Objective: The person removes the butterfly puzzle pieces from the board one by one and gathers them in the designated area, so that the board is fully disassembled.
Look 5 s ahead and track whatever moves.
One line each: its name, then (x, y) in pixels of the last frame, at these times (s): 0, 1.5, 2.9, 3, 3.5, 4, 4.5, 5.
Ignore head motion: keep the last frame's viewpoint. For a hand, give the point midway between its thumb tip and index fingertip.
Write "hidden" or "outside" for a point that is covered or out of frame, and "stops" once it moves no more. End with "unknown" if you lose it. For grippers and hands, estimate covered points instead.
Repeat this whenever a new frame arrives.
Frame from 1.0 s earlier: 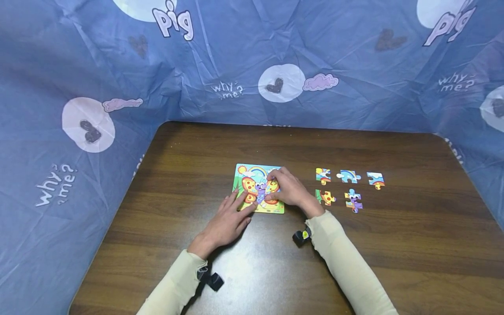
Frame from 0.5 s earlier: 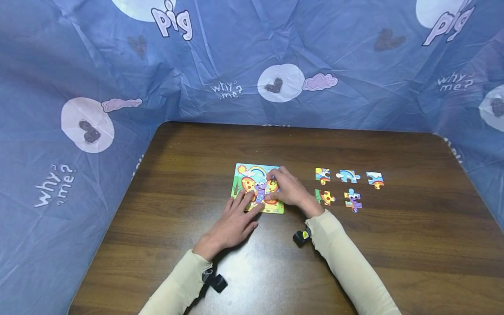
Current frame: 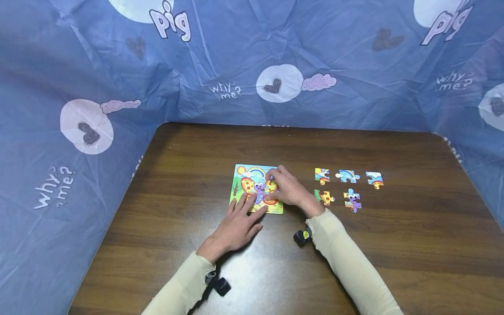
yellow upper-wing puzzle piece with purple tab: (272, 186) (277, 185) (322, 183) (329, 183) (351, 188) (368, 193) (378, 200) (380, 204)
right hand: (263, 187) (272, 186) (314, 184) (320, 184) (341, 188) (357, 193) (367, 199) (368, 202)

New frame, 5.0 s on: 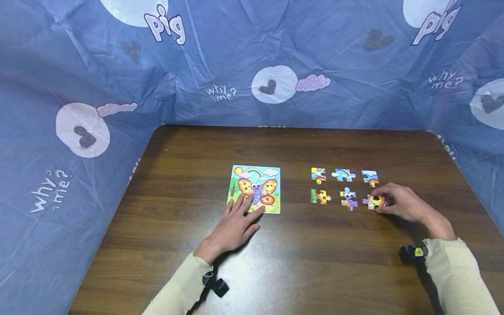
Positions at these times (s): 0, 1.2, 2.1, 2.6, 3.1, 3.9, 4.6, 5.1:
right hand: (364, 201) (365, 200) (353, 188) (326, 180) (300, 177) (253, 191) (238, 197) (237, 198)

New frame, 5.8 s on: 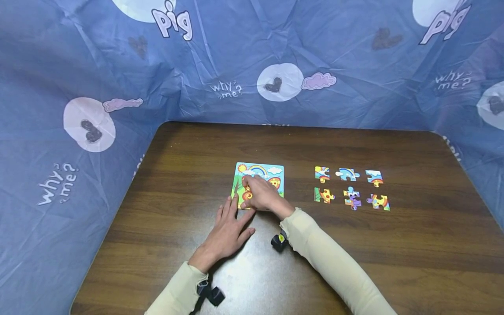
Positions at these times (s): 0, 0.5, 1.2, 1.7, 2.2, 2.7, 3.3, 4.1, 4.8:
green corner puzzle piece with orange wing: (245, 199) (244, 196) (245, 196) (245, 194) (246, 191) (256, 189) (273, 186) (307, 194) (321, 207)
right hand: (241, 195) (241, 194) (241, 194) (241, 192) (246, 188) (254, 188) (271, 185) (302, 192) (316, 204)

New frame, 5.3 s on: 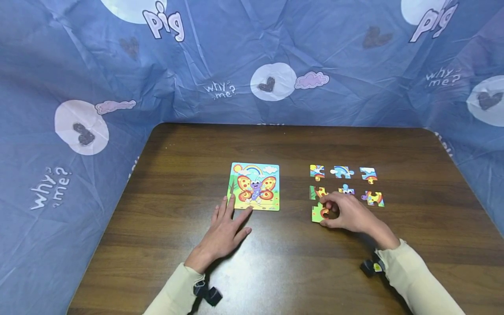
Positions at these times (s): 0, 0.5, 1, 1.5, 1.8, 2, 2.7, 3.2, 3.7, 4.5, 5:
right hand: (315, 210) (314, 213) (313, 214) (312, 211) (304, 195) (291, 186) (251, 192) (251, 196) stops

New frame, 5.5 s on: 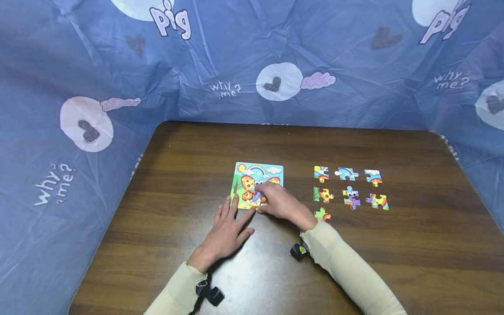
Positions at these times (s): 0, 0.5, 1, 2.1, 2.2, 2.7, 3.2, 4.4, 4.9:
puzzle piece with purple butterfly tail: (257, 198) (258, 198) (260, 196) (296, 198) (300, 198) (323, 201) (343, 210) (355, 223) (355, 223)
right hand: (253, 198) (253, 198) (256, 194) (292, 197) (296, 197) (320, 200) (338, 208) (348, 220) (348, 220)

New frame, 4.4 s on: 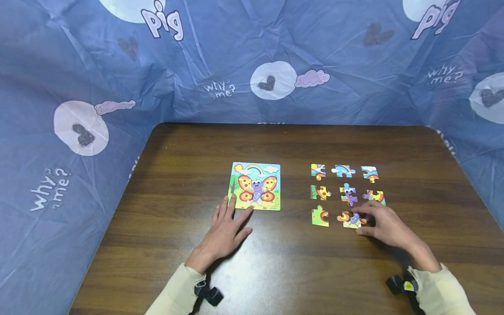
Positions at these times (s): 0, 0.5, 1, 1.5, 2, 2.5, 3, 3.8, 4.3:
right hand: (346, 217) (345, 217) (345, 218) (345, 218) (335, 196) (297, 183) (267, 187) (260, 198) (261, 201)

